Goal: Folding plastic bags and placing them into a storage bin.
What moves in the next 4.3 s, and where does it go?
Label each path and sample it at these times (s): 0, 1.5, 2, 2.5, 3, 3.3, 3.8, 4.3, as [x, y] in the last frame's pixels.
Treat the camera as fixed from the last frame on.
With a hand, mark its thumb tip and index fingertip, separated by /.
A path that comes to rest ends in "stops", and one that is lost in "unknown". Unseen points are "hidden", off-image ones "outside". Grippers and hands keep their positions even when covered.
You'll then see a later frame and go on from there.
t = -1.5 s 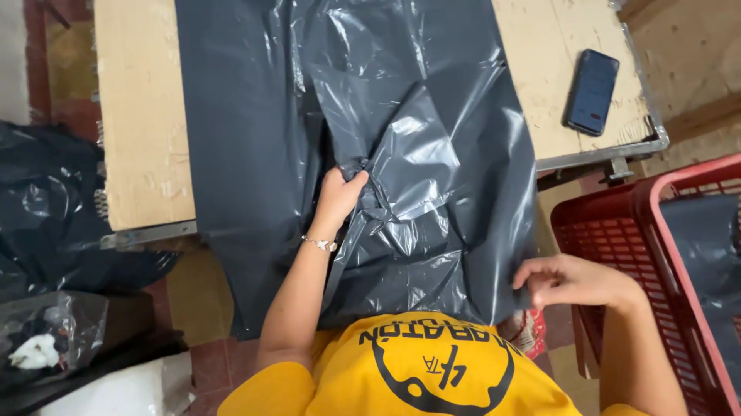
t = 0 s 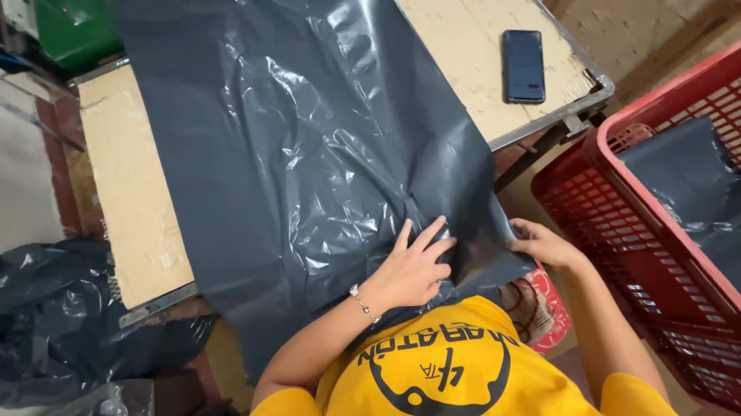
stack of black plastic bags: [318, 156] [291, 160] [270, 68] [278, 85] [289, 124] [293, 119] [297, 127] [290, 130]
left hand: [436, 286]/[440, 275] [116, 375]/[85, 347] [161, 200]/[163, 218] [160, 241]/[163, 252] [324, 232]/[305, 202] [279, 187]/[245, 156] [283, 106]/[268, 77] [274, 99]/[260, 76]
right hand: [507, 241]/[501, 219] [595, 23]/[578, 19] [433, 76]/[442, 84] [473, 104]/[479, 78] [347, 218]/[335, 186] [341, 148]/[343, 112] [293, 77]/[286, 58] [346, 0]/outside

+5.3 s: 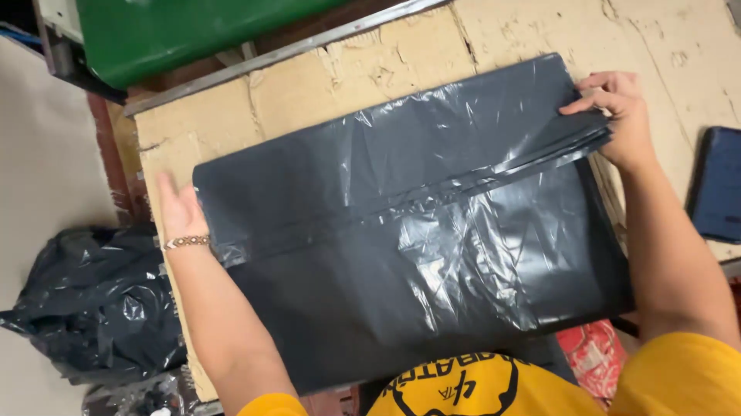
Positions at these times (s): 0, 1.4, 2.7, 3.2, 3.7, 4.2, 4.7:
stack of black plastic bags: [411, 225] [402, 248] [411, 234] [406, 242] [428, 296] [487, 241] [471, 234]
left hand: [167, 173]/[204, 166] [199, 261]/[203, 264] [416, 222]/[389, 186] [325, 321]/[285, 288] [418, 344]/[408, 335] [390, 253]/[381, 259] [428, 204]/[410, 202]
right hand: [566, 114]/[565, 108] [596, 148]/[601, 155] [396, 214]/[410, 171] [474, 216]/[496, 174] [405, 379]/[399, 351] [521, 302]/[488, 306] [527, 345]/[523, 333]

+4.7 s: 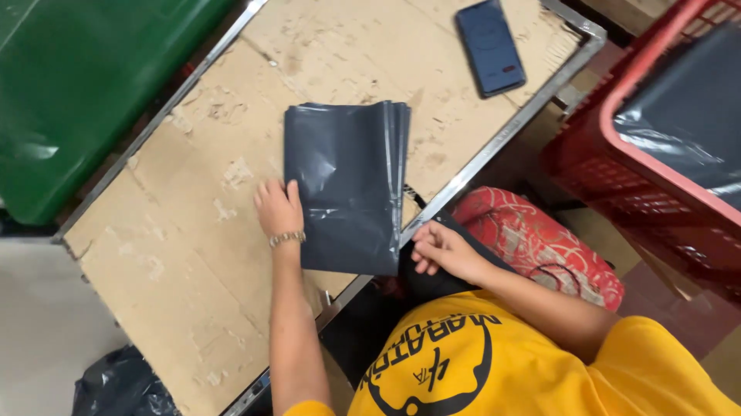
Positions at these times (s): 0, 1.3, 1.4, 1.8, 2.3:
stack of black plastic bags: [346, 187] outside outside [668, 134] [696, 120]
left hand: [293, 182]/[283, 188] [311, 202]/[302, 190] [304, 204]/[296, 194] [282, 220]/[279, 217] [285, 222]/[284, 221]

